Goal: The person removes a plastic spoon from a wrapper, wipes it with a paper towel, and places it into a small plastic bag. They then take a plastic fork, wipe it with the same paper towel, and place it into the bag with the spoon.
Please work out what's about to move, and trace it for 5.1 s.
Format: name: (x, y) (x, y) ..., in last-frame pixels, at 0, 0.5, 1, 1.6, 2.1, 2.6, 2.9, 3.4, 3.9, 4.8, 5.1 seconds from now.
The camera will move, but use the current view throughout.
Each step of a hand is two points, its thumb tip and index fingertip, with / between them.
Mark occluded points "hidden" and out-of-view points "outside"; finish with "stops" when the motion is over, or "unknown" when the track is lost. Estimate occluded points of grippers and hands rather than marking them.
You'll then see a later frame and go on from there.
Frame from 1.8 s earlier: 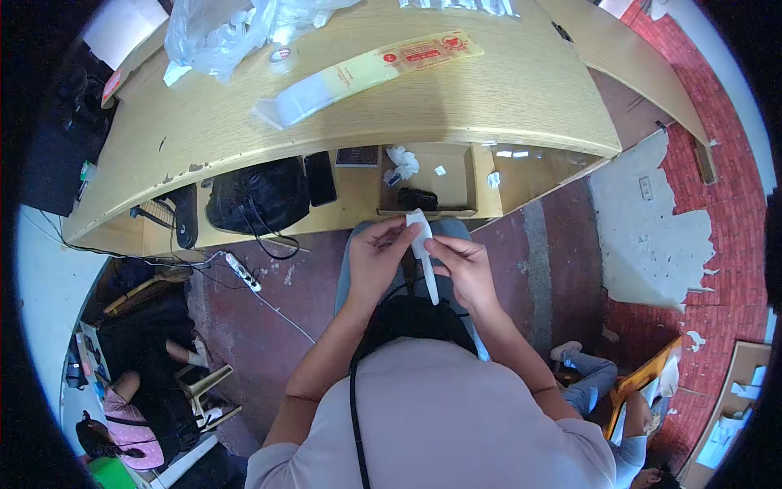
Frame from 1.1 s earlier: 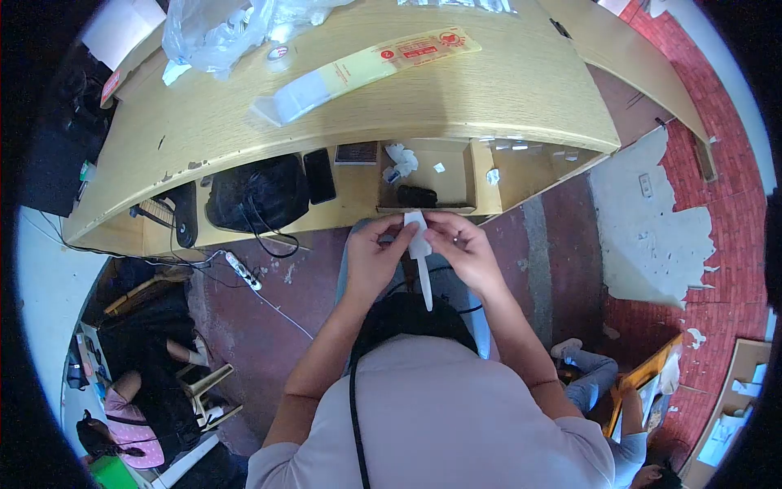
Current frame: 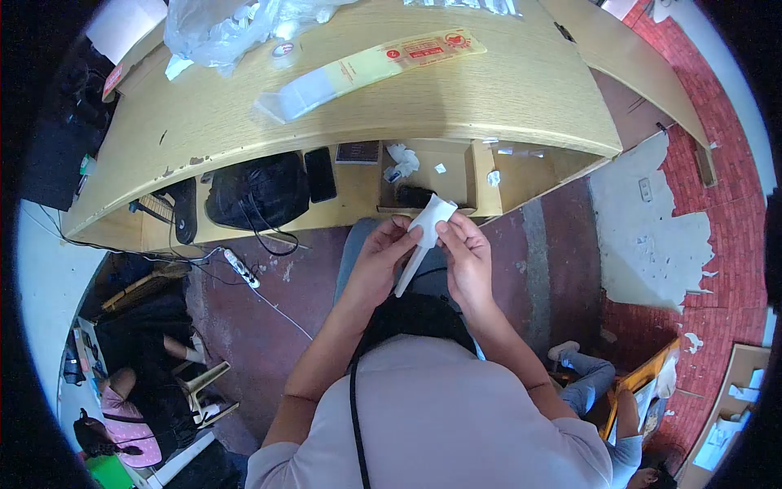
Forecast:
white plastic cutlery wrapped in a paper napkin: (425, 238) (426, 237) (429, 238) (438, 222) (434, 225) (432, 228) (430, 227) (428, 223) (429, 223) (434, 251) (433, 255)
left hand: (416, 231)/(415, 230) (411, 224)/(420, 222) (416, 224)/(417, 224) (423, 235)/(421, 219) (429, 236)/(424, 214) (428, 238)/(424, 216) (428, 237)/(421, 212) (423, 235)/(398, 209) (421, 234)/(397, 212) (272, 106)/(268, 96) (267, 86)/(263, 90)
right hand: (442, 226)/(439, 211) (444, 224)/(438, 213) (445, 226)/(439, 215) (446, 224)/(444, 211) (442, 227)/(440, 216) (439, 229)/(434, 207) (437, 232)/(434, 212) (433, 228)/(433, 212) (431, 229)/(430, 217) (441, 245)/(441, 233) (439, 251)/(437, 238)

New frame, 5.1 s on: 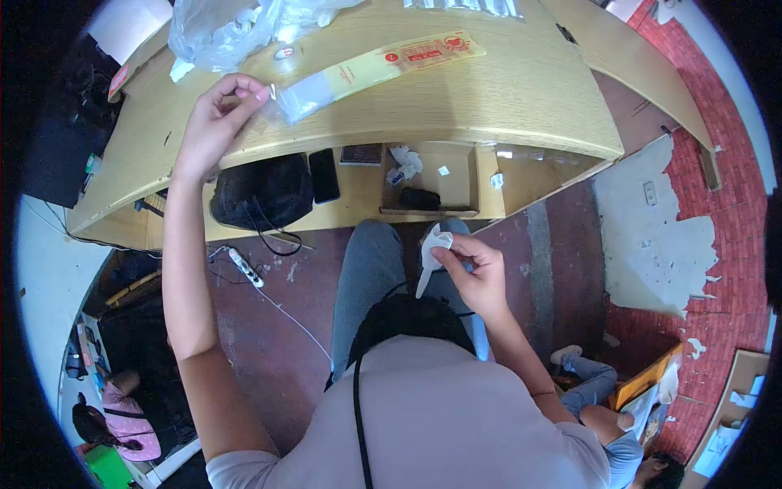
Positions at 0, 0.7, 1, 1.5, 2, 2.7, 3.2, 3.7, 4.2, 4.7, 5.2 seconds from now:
white plastic cutlery wrapped in a paper napkin: (431, 257) (426, 264) (416, 299) (417, 308) (454, 285) (427, 304) (434, 293) (466, 263) (473, 270) (499, 247) (520, 212)
small clear plastic bag: (281, 105) (200, 181) (359, 322) (366, 288) (364, 259) (395, 299) (407, 297) (392, 286) (414, 258) stops
left hand: (267, 90)/(264, 93) (177, 153)/(197, 146) (350, 311)/(372, 297) (347, 254)/(356, 232) (298, 228)/(300, 209) (393, 301)/(391, 293) (390, 299)/(398, 285) (416, 270)/(426, 267) (424, 249)/(428, 240) (426, 250)/(425, 245) (433, 258)/(436, 246)
right hand: (437, 253)/(436, 240) (432, 259)/(428, 245) (423, 294)/(414, 279) (419, 307)/(409, 294) (454, 283)/(446, 272) (423, 307)/(412, 294) (433, 293)/(421, 279) (464, 258)/(451, 241) (475, 259)/(464, 244) (518, 230)/(507, 217) (551, 196)/(543, 178)

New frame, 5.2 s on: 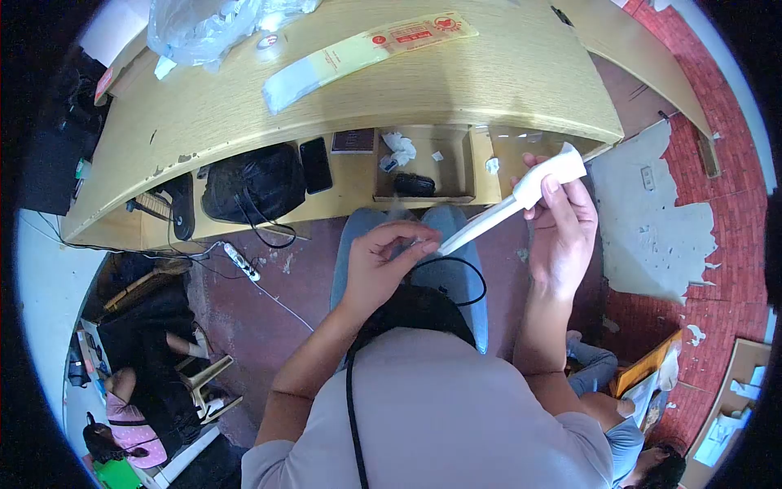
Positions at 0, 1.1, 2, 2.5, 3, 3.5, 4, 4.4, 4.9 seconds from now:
white plastic cutlery wrapped in a paper napkin: (519, 198) (509, 189) (484, 198) (468, 209) (459, 214) (456, 214) (453, 214) stops
small clear plastic bag: (412, 244) (430, 254) (419, 245) (425, 242) (422, 234) stops
left hand: (429, 247)/(431, 235) (432, 254)/(442, 240) (442, 247)/(434, 219) (445, 243)/(432, 205) (448, 238)/(430, 199) (450, 242)/(429, 199) (452, 237)/(431, 197) (450, 234)/(429, 197) (447, 232)/(426, 196)
right hand: (552, 180)/(543, 162) (534, 168)/(525, 156) (507, 185)/(503, 171) (485, 197)/(482, 181) (474, 203)/(472, 189) (472, 203)/(471, 185) (462, 209)/(465, 192) stops

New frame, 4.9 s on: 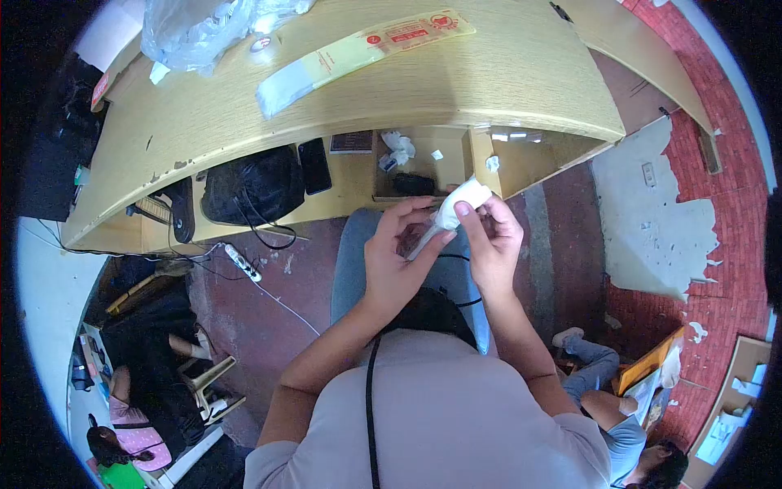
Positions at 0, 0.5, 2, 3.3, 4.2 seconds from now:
left hand: (446, 235)/(424, 199) (441, 232)/(424, 204) (443, 228)/(430, 197) (437, 224)/(419, 194) (436, 215)/(445, 219)

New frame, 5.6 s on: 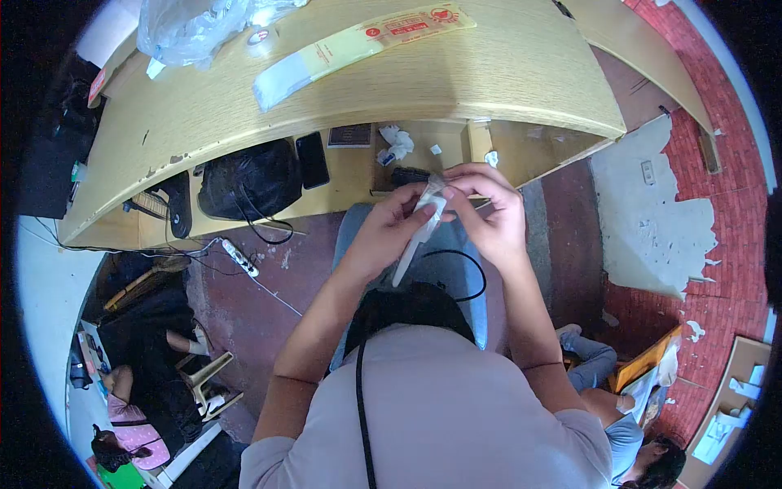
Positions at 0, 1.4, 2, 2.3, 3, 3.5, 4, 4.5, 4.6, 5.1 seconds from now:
white plastic cutlery wrapped in a paper napkin: (419, 232) (438, 260) (430, 248) (428, 244) (427, 208) (419, 234) (404, 221) (399, 222) stops
small clear plastic bag: (419, 230) (435, 244) (430, 229) (426, 223) (384, 215) (394, 213) (388, 211) (384, 211) stops
left hand: (434, 208)/(441, 194) (406, 185)/(420, 158) (429, 223)/(431, 210) (425, 223)/(425, 204) (434, 212)/(403, 161) (387, 189)/(416, 164) (363, 173)/(400, 153) (348, 172)/(382, 147) (345, 171)/(380, 145) (341, 169)/(380, 145)
right hand: (448, 197)/(450, 193) (435, 253)/(440, 240) (423, 259)/(427, 236) (422, 260)/(428, 232) (438, 211)/(438, 188) (451, 249)/(439, 222) (446, 262)/(429, 251) (456, 269)/(440, 257) (459, 270)/(443, 258) (463, 257)/(450, 248)

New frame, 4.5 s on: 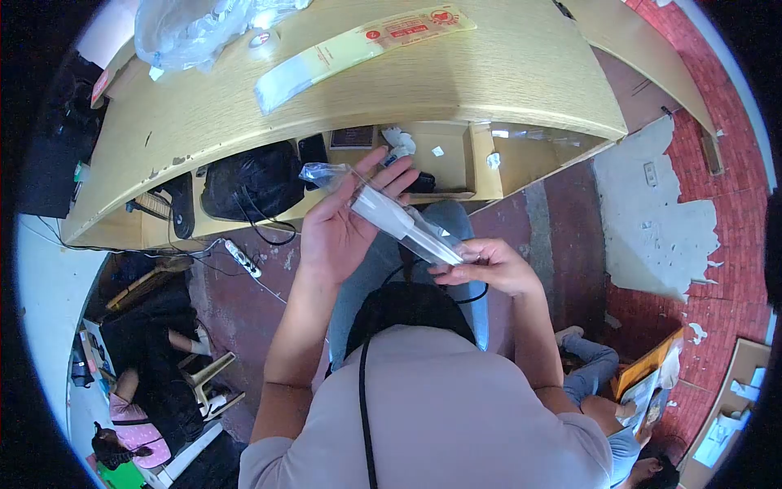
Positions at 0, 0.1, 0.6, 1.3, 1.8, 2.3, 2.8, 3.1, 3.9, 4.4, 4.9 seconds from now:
white plastic cutlery wrapped in a paper napkin: (400, 224) (397, 223) (396, 220) (405, 233) (411, 230) (410, 232) (411, 232) (411, 234) (425, 242) stops
small clear plastic bag: (385, 213) (383, 212) (380, 209) (389, 219) (392, 212) (392, 213) (399, 222) (398, 222) (425, 242) (430, 247) (430, 247)
left hand: (348, 175)/(383, 150) (345, 174)/(380, 148) (341, 172)/(380, 148) (376, 192)/(390, 159) (371, 194)/(385, 161) (375, 197)/(371, 175) (379, 197)/(385, 181) (378, 196)/(381, 179) (409, 239)/(414, 194) (422, 252)/(417, 195) (400, 230)/(419, 195)
right hand: (457, 272)/(441, 259) (460, 272)/(444, 260) (464, 259)/(451, 250) (449, 235)/(439, 205) (409, 233)/(399, 228) (410, 231)/(401, 230) (408, 235)/(400, 230) (407, 236)/(399, 230) (417, 233)/(405, 225) (427, 240)/(409, 226) (429, 232)/(410, 221)

